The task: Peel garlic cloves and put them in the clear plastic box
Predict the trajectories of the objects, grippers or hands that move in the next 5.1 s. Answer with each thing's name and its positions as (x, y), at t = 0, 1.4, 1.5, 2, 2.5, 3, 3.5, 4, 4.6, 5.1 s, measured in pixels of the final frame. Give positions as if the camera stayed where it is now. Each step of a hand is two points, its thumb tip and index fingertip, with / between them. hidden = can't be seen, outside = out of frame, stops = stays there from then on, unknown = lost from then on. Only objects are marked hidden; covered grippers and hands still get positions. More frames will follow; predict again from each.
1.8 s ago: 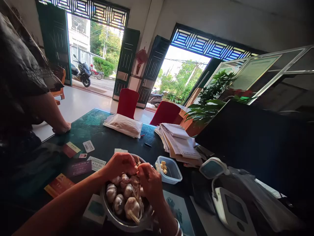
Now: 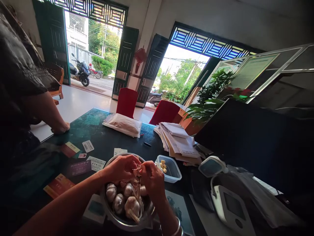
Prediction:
left hand: (136, 175)/(140, 167) (134, 165)/(133, 162) (135, 166)/(133, 164) (135, 163)/(135, 167) (131, 163)/(131, 167) (133, 166)/(134, 169) (133, 166)/(134, 167) (136, 168)/(136, 168) (136, 169)/(136, 169) (133, 168)/(134, 170)
right hand: (143, 166)/(141, 169) (140, 167)/(138, 165) (136, 169)/(136, 163) (137, 167)/(137, 164) (137, 168)/(135, 167) (138, 166)/(137, 164) (138, 169)/(134, 163) (140, 167)/(136, 167) (142, 168)/(140, 171) (142, 166)/(138, 165)

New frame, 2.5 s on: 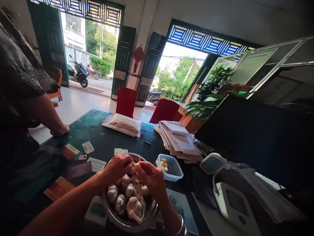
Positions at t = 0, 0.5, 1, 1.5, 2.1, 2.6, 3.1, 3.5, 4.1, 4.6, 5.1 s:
left hand: (131, 163)/(132, 167) (133, 166)/(135, 169) (134, 167)/(135, 167) (137, 169)/(136, 168) (136, 169)/(136, 169) (133, 168)/(135, 170) (133, 166)/(135, 159) (132, 171)/(134, 168) (134, 174)/(138, 163) (133, 172)/(135, 167) (135, 171)/(133, 172)
right hand: (137, 168)/(136, 167) (139, 166)/(137, 164) (138, 169)/(134, 163) (140, 167)/(136, 167) (142, 168)/(140, 171) (143, 166)/(138, 165) (141, 167)/(140, 170) (138, 170)/(135, 174) (142, 171)/(141, 174) (140, 172)/(136, 174) (138, 169)/(134, 170)

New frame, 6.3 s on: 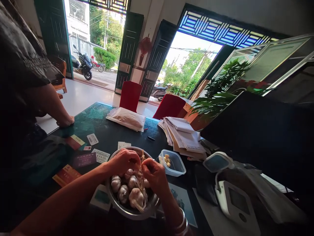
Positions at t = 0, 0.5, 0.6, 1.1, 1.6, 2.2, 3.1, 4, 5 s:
garlic clove: (140, 166) (142, 159) (141, 159) (142, 161) (140, 161) (139, 162) (140, 163) (138, 156) (138, 160)
left hand: (139, 165)/(139, 166) (138, 163)/(140, 159) (139, 164)/(140, 159) (141, 166)/(139, 163) (137, 169)/(137, 164) (138, 164)/(138, 162) (138, 164)/(138, 167) (135, 158)/(136, 157) (136, 160)/(136, 160)
right hand: (144, 165)/(143, 170) (143, 162)/(142, 166) (142, 162)/(142, 166) (145, 161)/(143, 164) (153, 157)/(151, 159) (141, 162)/(140, 167) (142, 165)/(141, 169) (151, 159)/(149, 162) (148, 164)/(144, 167)

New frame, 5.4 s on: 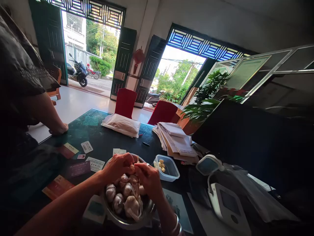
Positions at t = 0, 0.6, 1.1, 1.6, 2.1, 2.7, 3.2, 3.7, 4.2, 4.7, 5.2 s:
garlic clove: (132, 167) (134, 168) (137, 167) (134, 163) (134, 167) (134, 166) (135, 166) (141, 165) (159, 162) (162, 164) (162, 164)
left hand: (131, 170)/(131, 166) (133, 170)/(133, 169) (135, 167)/(136, 165) (132, 163)/(134, 158) (134, 169)/(137, 160) (134, 168)/(135, 161) (133, 164)/(135, 168) (129, 161)/(129, 166) (128, 155)/(131, 155) (125, 153)/(129, 150) (126, 154)/(129, 151)
right hand: (136, 168)/(133, 168) (137, 167)/(136, 172) (140, 166)/(139, 170) (139, 172)/(138, 175) (137, 167)/(134, 169) (134, 169)/(133, 168) (138, 168)/(135, 166) (144, 164)/(141, 162) (162, 159)/(158, 154) (135, 164)/(130, 164) (129, 178)/(127, 181)

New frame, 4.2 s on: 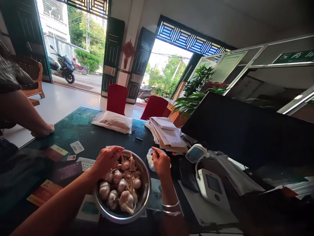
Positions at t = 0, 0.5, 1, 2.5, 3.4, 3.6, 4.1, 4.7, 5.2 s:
left hand: (120, 152)/(124, 151) (117, 150)/(122, 146) (118, 150)/(122, 147) (123, 162)/(122, 163) (122, 162)/(123, 164) (122, 161)/(125, 161) (120, 157)/(122, 156) (123, 159)/(123, 157) (125, 157)/(125, 157)
right hand: (154, 152)/(151, 148) (128, 159)/(123, 160) (122, 173)/(121, 176) (128, 171)/(125, 160) (127, 170)/(123, 162) (126, 169)/(123, 162) (122, 177)/(120, 168) (127, 159)/(124, 161) (126, 160)/(125, 163)

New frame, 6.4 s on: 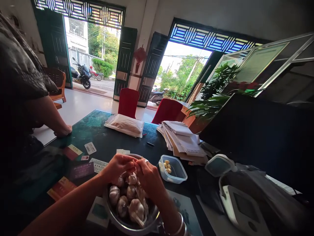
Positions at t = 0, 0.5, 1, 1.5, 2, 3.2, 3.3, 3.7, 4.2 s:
left hand: (138, 164)/(140, 167) (137, 165)/(140, 168) (137, 163)/(140, 162) (137, 162)/(136, 160) (137, 160)/(137, 160) (136, 161)/(129, 162) (136, 161)/(129, 163) (135, 161)/(130, 163) (135, 159)/(131, 161)
right hand: (138, 164)/(134, 168) (138, 165)/(135, 171) (139, 163)/(135, 166) (138, 163)/(135, 165) (138, 165)/(137, 168) (137, 165)/(131, 162) (138, 165)/(131, 164) (138, 164)/(132, 165) (137, 164)/(133, 162)

